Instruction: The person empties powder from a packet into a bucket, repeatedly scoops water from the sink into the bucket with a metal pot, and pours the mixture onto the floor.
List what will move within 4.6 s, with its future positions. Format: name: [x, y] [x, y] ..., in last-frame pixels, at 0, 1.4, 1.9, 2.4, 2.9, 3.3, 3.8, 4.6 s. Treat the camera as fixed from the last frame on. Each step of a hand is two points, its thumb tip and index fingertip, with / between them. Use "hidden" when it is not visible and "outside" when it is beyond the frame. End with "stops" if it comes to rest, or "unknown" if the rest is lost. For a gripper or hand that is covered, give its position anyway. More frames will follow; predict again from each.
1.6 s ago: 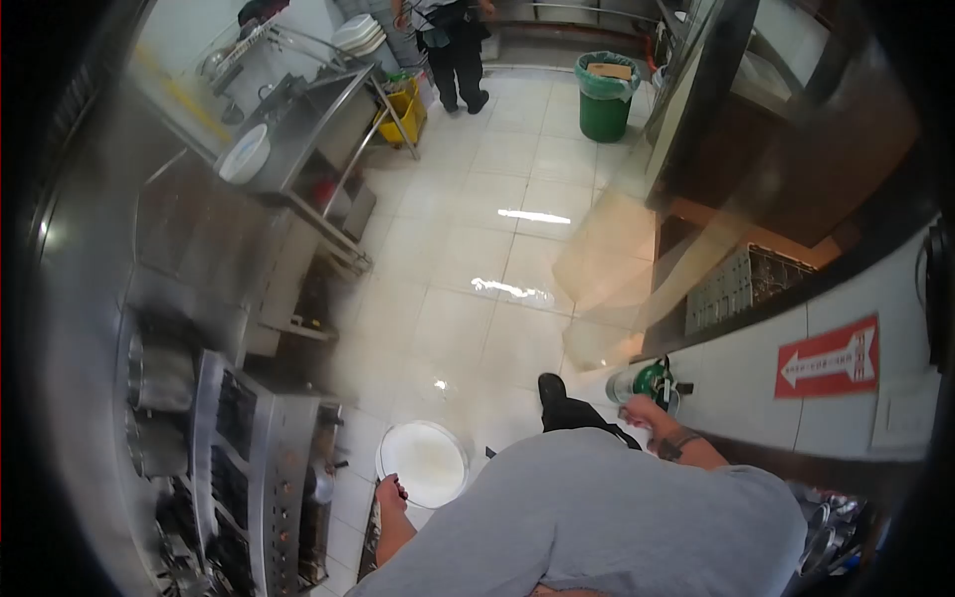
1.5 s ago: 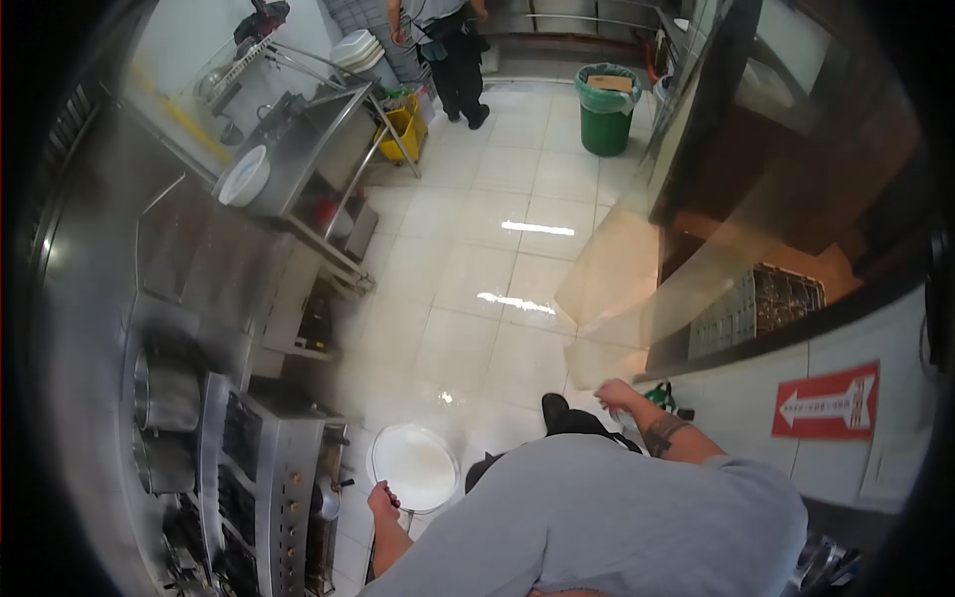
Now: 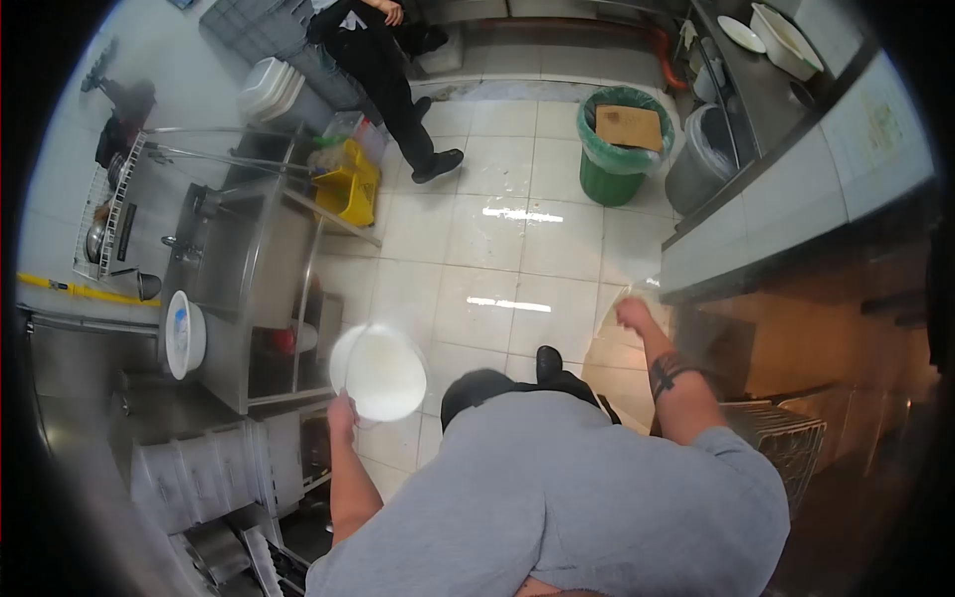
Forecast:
white plastic bucket: [379, 373] [493, 114] [505, 68] [456, 82] [433, 80] stops
clear plastic packet of white powder: hidden outside outside outside outside outside outside [421, 54]
left hand: [345, 391]/[354, 404] [493, 81]/[491, 89] [481, 41]/[479, 44] [451, 51]/[449, 58] [419, 17]/[413, 17] outside outside [402, 45]/[405, 47]
right hand: [618, 319]/[620, 319] [640, 91]/[640, 95] [546, 38]/[546, 43] [518, 24]/[522, 28] [506, 1]/[508, 4] outside outside [427, 35]/[424, 36]

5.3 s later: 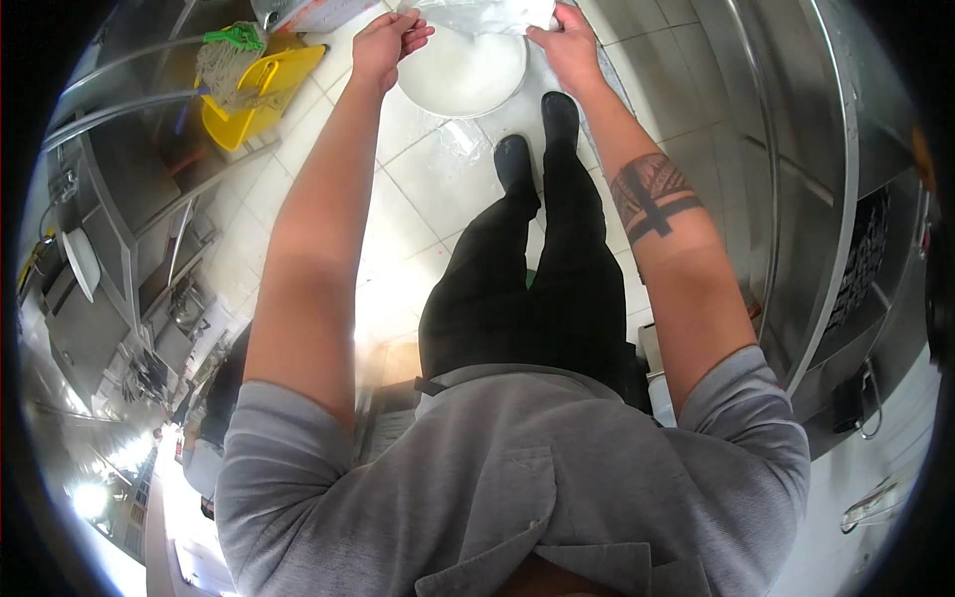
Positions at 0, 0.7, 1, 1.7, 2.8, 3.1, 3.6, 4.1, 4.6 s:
metal pot with handle: [799, 1] [799, 1] [799, 1] [799, 1] [799, 1] [799, 1] [780, 8] hidden hidden
right hand: [535, 29]/[539, 5] [545, 31]/[544, 10] [537, 38]/[545, 18] [836, 177]/[841, 150] unknown

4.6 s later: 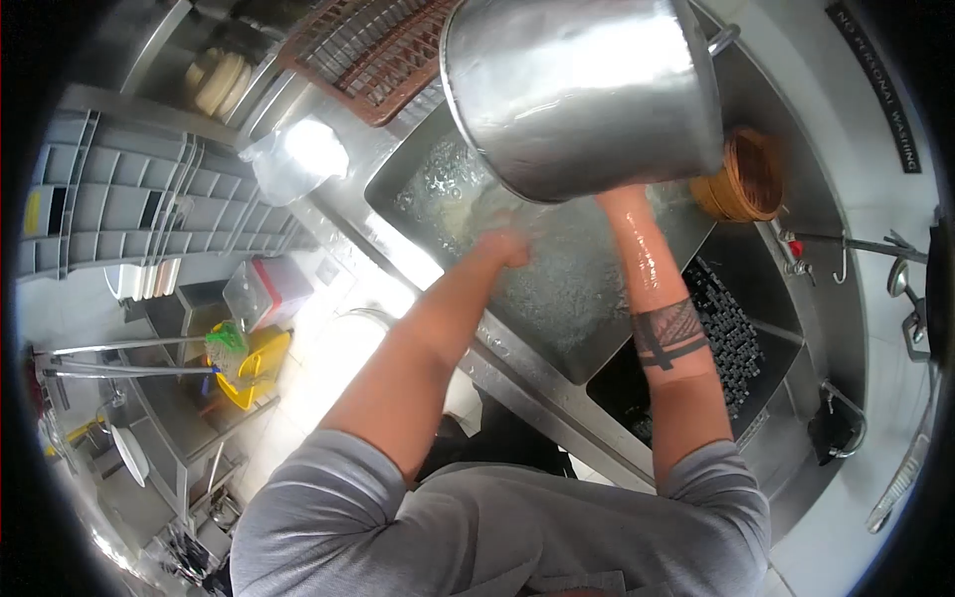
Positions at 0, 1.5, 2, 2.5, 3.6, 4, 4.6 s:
metal pot with handle: [579, 93] [339, 416] [206, 452] hidden [526, 263] [375, 318] hidden
left hand: [522, 255]/[522, 248] [477, 558]/[477, 554] [497, 561]/[498, 558] [481, 562]/[482, 558] [500, 584]/[500, 580] [502, 561]/[502, 556] [514, 561]/[515, 555]
right hand: [580, 149]/[589, 128] [388, 510]/[420, 537] [291, 544]/[311, 571] unknown

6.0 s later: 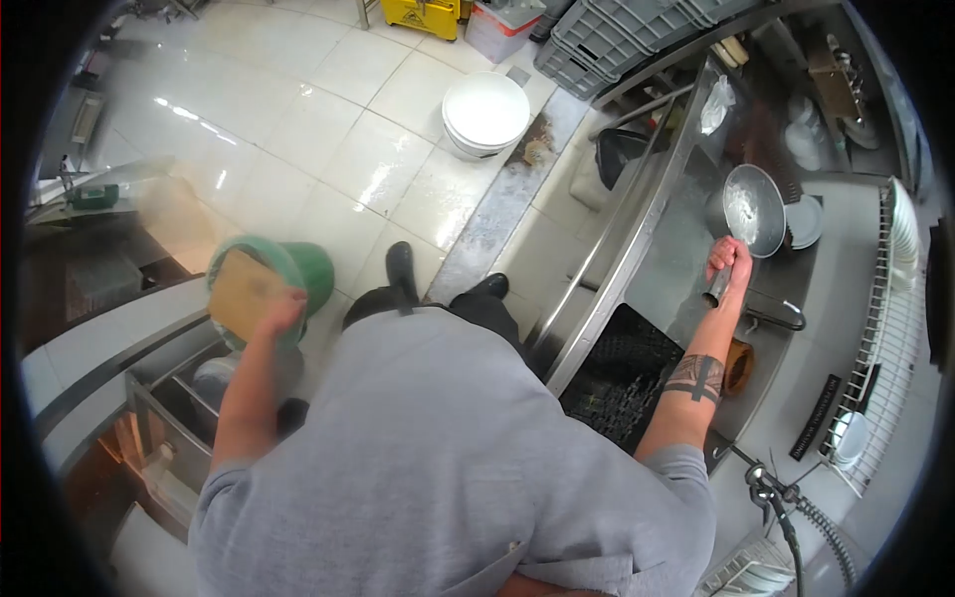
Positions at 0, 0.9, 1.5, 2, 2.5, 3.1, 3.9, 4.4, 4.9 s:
metal pot with handle: [751, 210] [776, 33] [667, 268] [713, 241] [787, 142] [839, 38] [663, 257] [758, 209] [808, 113]
left hand: [298, 305]/[302, 298] [294, 318]/[298, 315] [288, 355]/[288, 346] [302, 312]/[305, 304] [294, 324]/[297, 317] [294, 327]/[297, 323] [297, 352]/[298, 344] [304, 318]/[307, 310] [305, 329]/[309, 322]
right hand: [731, 238]/[735, 250] [762, 91]/[781, 96] [650, 278]/[647, 283] [701, 256]/[702, 268] [781, 175]/[788, 188] [821, 104]/[833, 109] [643, 258]/[646, 263] [737, 232]/[739, 245] [791, 144]/[799, 155]

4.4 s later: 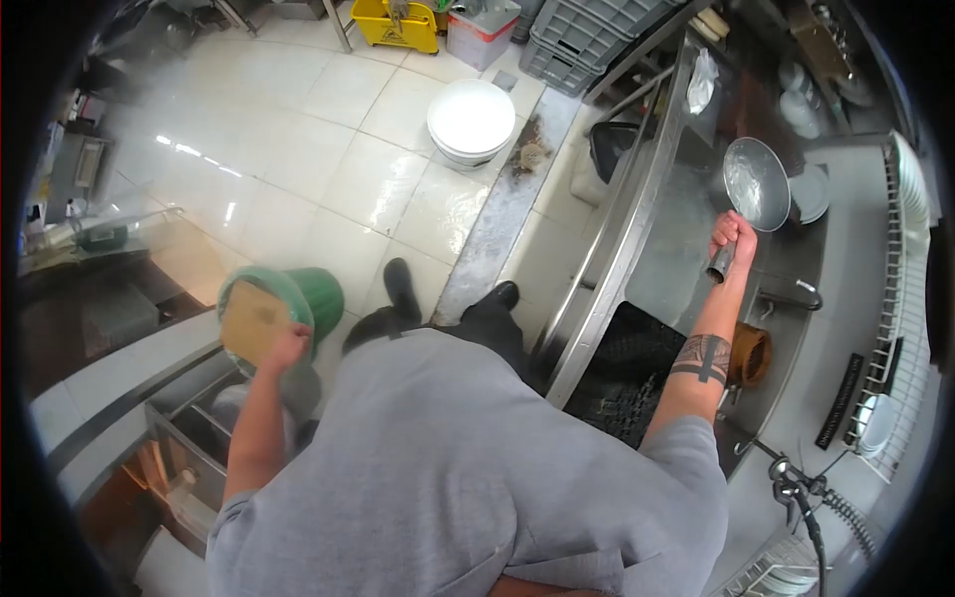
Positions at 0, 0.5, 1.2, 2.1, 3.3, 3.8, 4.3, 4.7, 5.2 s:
metal pot with handle: [754, 184] [788, 66] [798, 122] [721, 219] [757, 52] [657, 268] [704, 228] [762, 130] [748, 16]
left hand: [305, 343]/[308, 334] [311, 352]/[314, 345] [300, 338]/[302, 331] [297, 342]/[299, 331] [298, 348]/[301, 340] [292, 378]/[294, 369] [296, 351]/[301, 341] [297, 345]/[299, 336] [300, 371]/[303, 367]
right hand: [734, 212]/[738, 226] [776, 104]/[786, 116] [762, 162]/[780, 154] [705, 236]/[707, 253] [732, 107]/[753, 102] [646, 276]/[642, 281] [694, 247]/[695, 255] [769, 169]/[777, 183] [752, 69]/[762, 75]

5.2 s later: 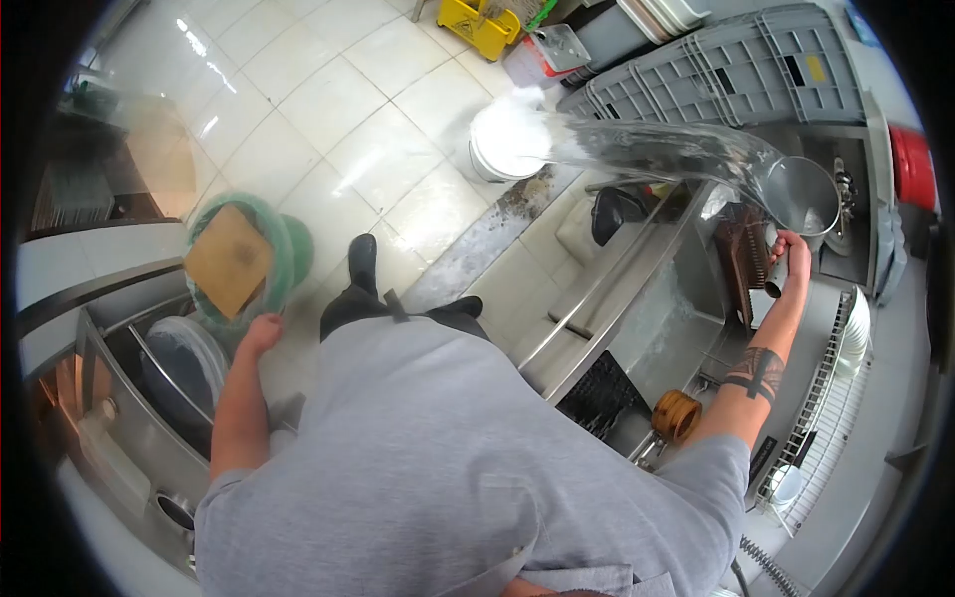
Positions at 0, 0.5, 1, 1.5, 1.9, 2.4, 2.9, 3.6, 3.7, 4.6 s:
white plastic bucket: [507, 142] [507, 142] [507, 142] [507, 142] [507, 146] [487, 117] [395, 122] [353, 116] [360, 111] [363, 39]
metal pot with handle: [798, 197] [792, 151] [667, 319] hidden hidden hidden hidden hidden hidden hidden
left hand: [280, 329]/[281, 325] [274, 311]/[278, 307] [224, 259]/[229, 258] [278, 187]/[281, 189] [277, 220]/[283, 219] [300, 259]/[305, 260] [344, 162]/[351, 165] [330, 175]/[339, 187] [342, 168]/[351, 177] [345, 92]/[362, 99]
right hand: [781, 229]/[786, 236] [764, 193]/[787, 184] [678, 310]/[673, 306] [481, 168]/[472, 174] [526, 173]/[518, 177] [507, 101]/[507, 103] [404, 91]/[413, 100] [353, 74]/[360, 79] [361, 66]/[368, 71] outside

